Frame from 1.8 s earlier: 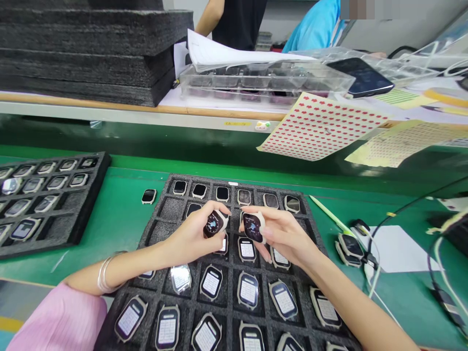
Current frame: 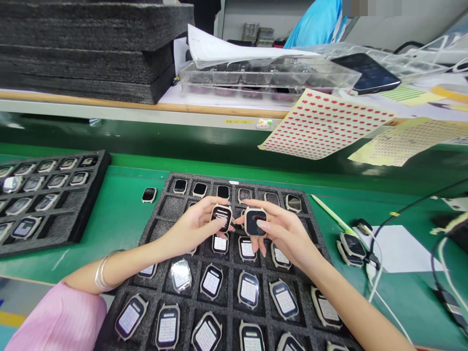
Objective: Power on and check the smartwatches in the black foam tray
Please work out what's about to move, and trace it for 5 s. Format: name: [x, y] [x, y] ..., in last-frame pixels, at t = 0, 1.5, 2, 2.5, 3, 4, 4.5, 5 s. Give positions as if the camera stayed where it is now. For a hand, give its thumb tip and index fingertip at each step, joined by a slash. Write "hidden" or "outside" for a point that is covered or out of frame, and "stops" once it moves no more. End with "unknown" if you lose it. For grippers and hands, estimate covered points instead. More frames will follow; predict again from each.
silver smartwatch: [222, 218] [214, 224] [212, 223] [213, 224] [212, 224] [221, 218] stops
left hand: [227, 220]/[230, 204] [223, 232]/[229, 215] [218, 234]/[227, 215] [224, 234]/[231, 212] [219, 232]/[227, 214] [224, 230]/[230, 203] [223, 225]/[230, 201] [221, 227]/[229, 201]
right hand: [256, 220]/[244, 200] [265, 228]/[248, 207] [266, 233]/[248, 211] [267, 232]/[249, 207] [264, 230]/[249, 208] [254, 223]/[243, 200] [254, 222]/[243, 198] [255, 246]/[246, 203]

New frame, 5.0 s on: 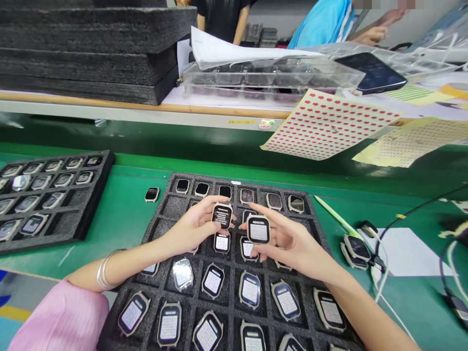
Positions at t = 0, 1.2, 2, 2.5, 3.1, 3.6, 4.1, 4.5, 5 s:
silver smartwatch: [222, 216] [197, 206] [210, 215] [213, 221] [215, 222] [214, 223] [213, 222] [211, 216] [219, 216]
silver smartwatch: [258, 229] hidden [312, 232] stops
purple smartwatch: hidden [273, 224] [248, 215] [253, 222] [254, 225] [254, 227] [254, 225] [255, 224] [248, 222]
left hand: [223, 226]/[231, 201] [208, 214]/[206, 191] [222, 223]/[226, 199] [224, 230]/[230, 207] [222, 233]/[230, 214] [222, 233]/[230, 213] [221, 232]/[230, 214] [221, 224]/[227, 207] [224, 228]/[229, 203]
right hand: [256, 246]/[248, 204] [270, 219]/[275, 216] [250, 211]/[238, 197] [261, 222]/[245, 201] [260, 227]/[243, 207] [261, 233]/[242, 210] [260, 229]/[242, 207] [261, 228]/[244, 206] [252, 224]/[238, 205]

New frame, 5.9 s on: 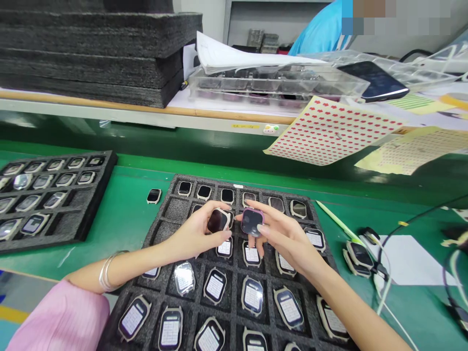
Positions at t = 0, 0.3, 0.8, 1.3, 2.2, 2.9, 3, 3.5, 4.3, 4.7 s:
silver smartwatch: [219, 221] [220, 225] [223, 230] [220, 231] [219, 224] [217, 226] [217, 226] [222, 221] stops
purple smartwatch: [252, 222] [254, 225] [250, 229] [255, 230] [255, 228] [259, 233] [260, 233] [253, 227] [256, 228] [257, 232]
left hand: [229, 232]/[231, 210] [227, 237]/[234, 217] [230, 240]/[236, 220] [228, 241]/[235, 224] [226, 232]/[232, 212] [224, 234]/[231, 217] [224, 234]/[231, 217] [229, 235]/[232, 207] stops
right hand: [258, 227]/[247, 202] [256, 225]/[246, 208] [255, 232]/[241, 211] [259, 234]/[244, 215] [260, 233]/[245, 210] [263, 237]/[249, 217] [264, 238]/[250, 217] [259, 229]/[244, 207] [254, 228]/[245, 208] [255, 247]/[248, 212]

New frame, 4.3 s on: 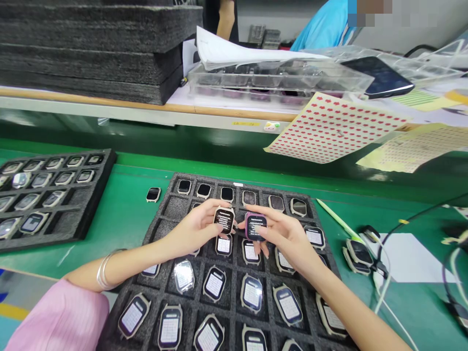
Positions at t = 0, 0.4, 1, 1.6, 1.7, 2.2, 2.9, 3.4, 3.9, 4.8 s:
silver smartwatch: [224, 220] [223, 220] [223, 224] [200, 205] [198, 201] [213, 209] [211, 224] [211, 229] [209, 229] [210, 225]
purple smartwatch: [256, 226] [256, 230] [284, 227] hidden hidden hidden hidden hidden hidden hidden
silver smartwatch: [249, 220] [249, 220] [249, 220] [251, 223] [249, 222] [260, 217] [252, 231] stops
left hand: [225, 228]/[231, 208] [225, 230]/[231, 206] [232, 224]/[232, 213] [213, 215]/[209, 192] [210, 209]/[206, 189] [225, 216]/[221, 195] [220, 234]/[227, 211] [218, 240]/[228, 220] [215, 239]/[226, 220] [217, 237]/[226, 218]
right hand: [253, 226]/[245, 206] [254, 245]/[247, 211] [280, 234]/[276, 215] [249, 222]/[251, 220] [246, 224]/[248, 220] [255, 213]/[247, 200] [262, 230]/[242, 211] [263, 235]/[243, 216] [262, 237]/[243, 216] [261, 239]/[242, 216]

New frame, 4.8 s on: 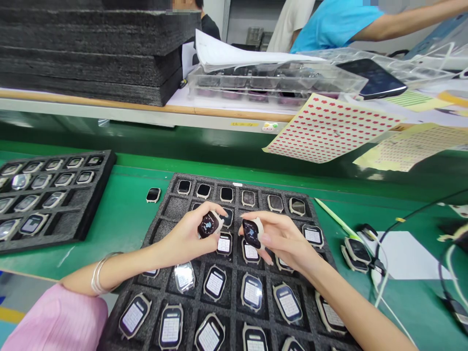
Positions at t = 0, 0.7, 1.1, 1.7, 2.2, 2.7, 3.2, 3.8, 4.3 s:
silver smartwatch: [210, 224] [208, 222] [217, 221] [219, 222] [215, 221] [212, 220] [205, 220] [196, 207] [198, 211]
silver smartwatch: [252, 232] [253, 233] [249, 227] [251, 228] [246, 226] [243, 219] hidden hidden hidden
silver smartwatch: [226, 218] [226, 218] hidden hidden hidden hidden [227, 213] [231, 210] [234, 217]
left hand: [217, 236]/[226, 217] [217, 232]/[225, 212] [219, 236]/[227, 204] [219, 233]/[229, 207] [216, 229]/[223, 206] [220, 220]/[219, 207] [215, 218]/[214, 207] [208, 211]/[207, 194] [207, 209]/[205, 194]
right hand: [260, 237]/[242, 215] [261, 236]/[242, 212] [251, 228]/[238, 210] [250, 229]/[241, 205] [246, 240]/[238, 208] [244, 229]/[239, 206] [227, 218]/[222, 210] [224, 208]/[220, 198] [240, 215]/[223, 196]

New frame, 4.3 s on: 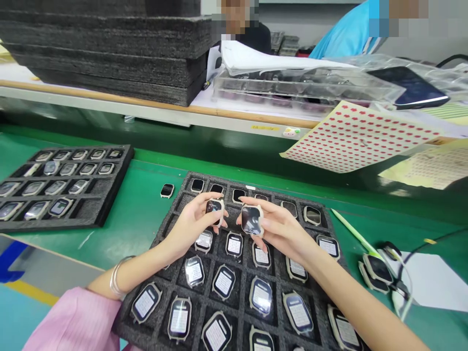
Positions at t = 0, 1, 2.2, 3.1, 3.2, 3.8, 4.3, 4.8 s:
silver smartwatch: [214, 211] [214, 217] [214, 221] [214, 216] [216, 214] [219, 217] [216, 217] [204, 210]
silver smartwatch: [252, 219] [246, 220] [244, 225] [242, 222] [244, 221] [247, 223] [244, 222] [234, 214]
left hand: [224, 209]/[222, 194] [223, 224]/[228, 208] [223, 228]/[227, 213] [225, 224]/[226, 202] [224, 223]/[225, 200] [222, 223]/[227, 204] [219, 222]/[224, 203] [212, 207]/[212, 200]
right hand: [258, 218]/[240, 198] [250, 220]/[236, 202] [247, 226]/[233, 207] [247, 221]/[233, 205] [247, 221]/[235, 206] [247, 224]/[238, 202] [239, 237]/[235, 201] [226, 220]/[219, 209]

